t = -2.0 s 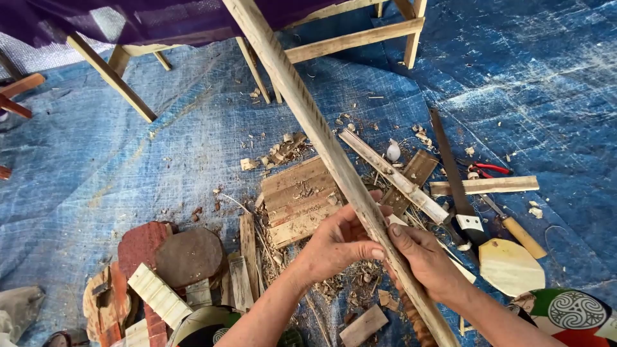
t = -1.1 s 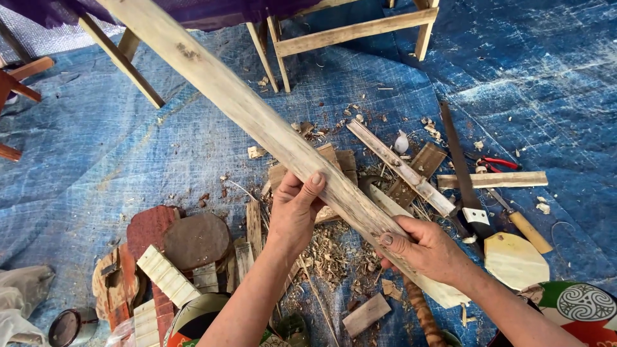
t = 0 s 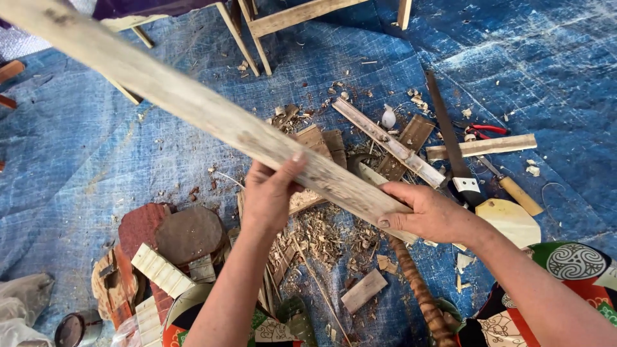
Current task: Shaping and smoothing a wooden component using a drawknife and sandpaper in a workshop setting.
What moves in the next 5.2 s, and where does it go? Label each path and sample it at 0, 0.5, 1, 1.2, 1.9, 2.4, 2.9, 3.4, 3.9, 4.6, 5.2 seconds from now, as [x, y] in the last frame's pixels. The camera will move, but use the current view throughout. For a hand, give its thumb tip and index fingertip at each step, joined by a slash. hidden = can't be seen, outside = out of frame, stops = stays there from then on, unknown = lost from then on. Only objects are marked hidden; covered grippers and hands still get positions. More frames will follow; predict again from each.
long pale wooden plank: [241, 131] [233, 130] [218, 130] [227, 140] [227, 136] [195, 159] [187, 161] [194, 160] [194, 165] [192, 171] [202, 154]
left hand: [304, 155]/[294, 153] [337, 171]/[324, 156] [271, 144]/[265, 151] [241, 143]/[248, 150] [269, 146]/[271, 146] [171, 147]/[186, 144] [165, 149]/[179, 150] [158, 151]/[176, 147] [148, 144]/[172, 129] [144, 159]/[172, 148] [171, 144]/[184, 139]
right hand: [383, 218]/[373, 202] [375, 205]/[379, 197] [382, 211]/[396, 185] [384, 214]/[398, 186] [378, 217]/[392, 185] [397, 195]/[387, 179] [400, 186]/[399, 166] [396, 187]/[390, 168] [399, 189]/[391, 172] [390, 192]/[381, 177] [400, 190]/[391, 179]

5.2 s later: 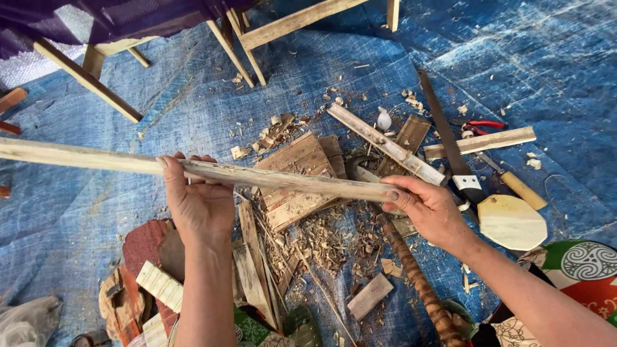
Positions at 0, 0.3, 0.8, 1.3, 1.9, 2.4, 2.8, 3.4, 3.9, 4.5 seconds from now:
long pale wooden plank: [193, 170] [204, 174] [205, 189] [236, 177] [298, 175] [316, 173] [297, 181] [318, 175] [287, 208] [225, 234]
hooked billhook knife with long wooden handle: [391, 234] [391, 234] [391, 234] [391, 234] [391, 234] [391, 234] [391, 234] [391, 234] [391, 234] [410, 219]
left hand: [162, 161]/[176, 156] [169, 162]/[188, 162] [147, 173]/[191, 158] [231, 160]/[240, 140] [302, 173]/[297, 164] [318, 180]/[322, 158] [313, 183]/[315, 161] [351, 218]/[344, 209] [321, 197]/[341, 169] [272, 204]/[272, 181]
right hand: [394, 192]/[384, 181] [398, 179]/[393, 168] [385, 199]/[384, 173] [446, 146]/[426, 150] [476, 135]/[464, 136] [456, 131]/[439, 141] [445, 127]/[437, 134] [460, 136]/[434, 141] [365, 211]/[366, 184] [395, 212]/[398, 194]

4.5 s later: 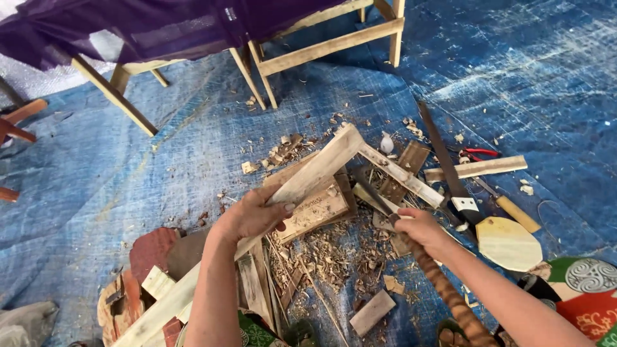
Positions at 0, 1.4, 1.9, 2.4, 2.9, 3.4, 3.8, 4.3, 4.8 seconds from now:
long pale wooden plank: [241, 236] [277, 246] [277, 247] [274, 263] [280, 246] [275, 250] [274, 252] [271, 271] [275, 246]
hooked billhook knife with long wooden handle: [410, 236] [416, 248] [420, 244] [482, 220] [418, 249] [418, 248] [420, 244] [468, 211] [413, 251]
left hand: [288, 210]/[287, 190] [331, 231]/[331, 220] [328, 236]/[328, 230] [326, 257]/[337, 254] [328, 241]/[327, 244] [320, 245]/[319, 247] [322, 240]/[321, 228] [324, 262]/[334, 260] [321, 240]/[318, 244]
right hand: [395, 229]/[397, 213] [392, 225]/[420, 177] [402, 225]/[416, 181] [464, 179]/[460, 167] [395, 234]/[416, 173] [399, 230]/[405, 181] [398, 222]/[408, 181] [449, 180]/[446, 164] [392, 235]/[411, 173]

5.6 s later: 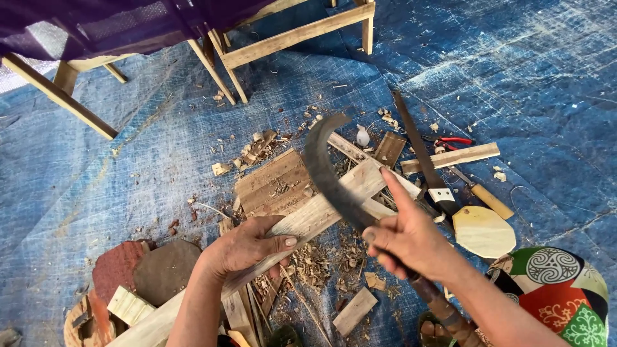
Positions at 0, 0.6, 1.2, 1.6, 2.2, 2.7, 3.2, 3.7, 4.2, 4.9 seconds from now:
long pale wooden plank: [246, 257] [246, 259] [243, 259] [243, 259] [244, 260] [258, 262] [241, 256] stops
hooked billhook knife with long wooden handle: [390, 251] [405, 237] [393, 249] [393, 246] [399, 242] [424, 218] [392, 251] [397, 247] [387, 252] [392, 244]
left hand: [292, 244]/[296, 233] [295, 242]/[300, 230] [290, 240]/[294, 228] [292, 240]/[295, 231] [293, 239]/[294, 226] [298, 252]/[303, 249] [288, 244]/[292, 230] [289, 243]/[292, 230] stops
right hand: [368, 228]/[382, 168] [385, 215]/[387, 174] [371, 226]/[384, 170] [371, 225]/[382, 174] [373, 220]/[379, 173] [401, 191]/[393, 175] [370, 233]/[384, 166] [374, 227]/[380, 169] [364, 233]/[380, 167] [369, 224]/[378, 167]

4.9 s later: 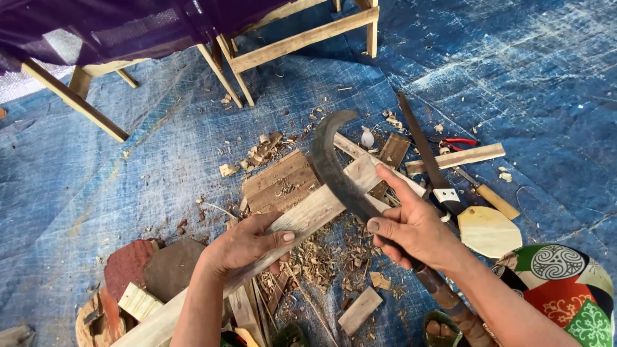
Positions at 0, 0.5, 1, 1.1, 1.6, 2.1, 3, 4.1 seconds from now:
hooked billhook knife with long wooden handle: [395, 243] [387, 248] [398, 231] [397, 237] [386, 250] [396, 233] [394, 234] [394, 229]
right hand: [372, 223]/[380, 167] [364, 229]/[379, 166] [377, 212]/[377, 166] [374, 216]/[379, 169] [362, 226]/[382, 163] [372, 212]/[378, 167] stops

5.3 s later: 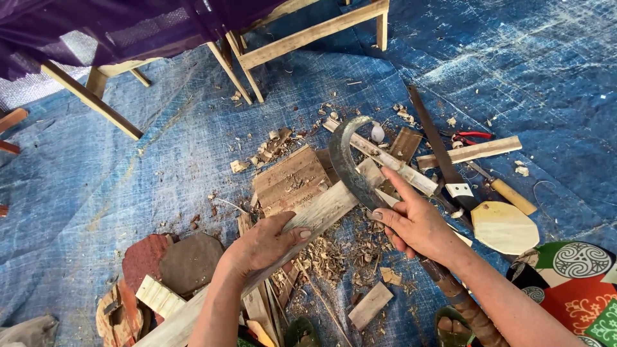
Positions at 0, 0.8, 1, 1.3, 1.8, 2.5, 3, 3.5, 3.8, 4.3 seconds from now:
long pale wooden plank: [258, 256] [255, 259] [259, 264] [263, 271] [298, 259] [189, 256] [164, 245] [146, 250] [139, 259] [143, 261]
hooked billhook knife with long wooden handle: [405, 236] [404, 244] [402, 246] [394, 252] [394, 257] [422, 271] [396, 285] [376, 268] [364, 280] [361, 290]
left hand: [303, 230]/[298, 223] [305, 235]/[301, 225] [303, 241]/[295, 228] [307, 285]/[322, 288] [272, 273]/[280, 264] [204, 234]/[160, 214] [157, 226]/[170, 215] [75, 252]/[115, 226] [92, 256]/[136, 226] [111, 246]/[139, 227]
right hand: [378, 212]/[385, 170] [379, 215]/[385, 185] [378, 220]/[368, 209] [371, 229]/[358, 223] [370, 232]/[363, 232] [396, 256]/[391, 251] [373, 283]/[368, 274] [358, 270]/[350, 264] [346, 279]/[335, 273] [342, 287]/[333, 285]

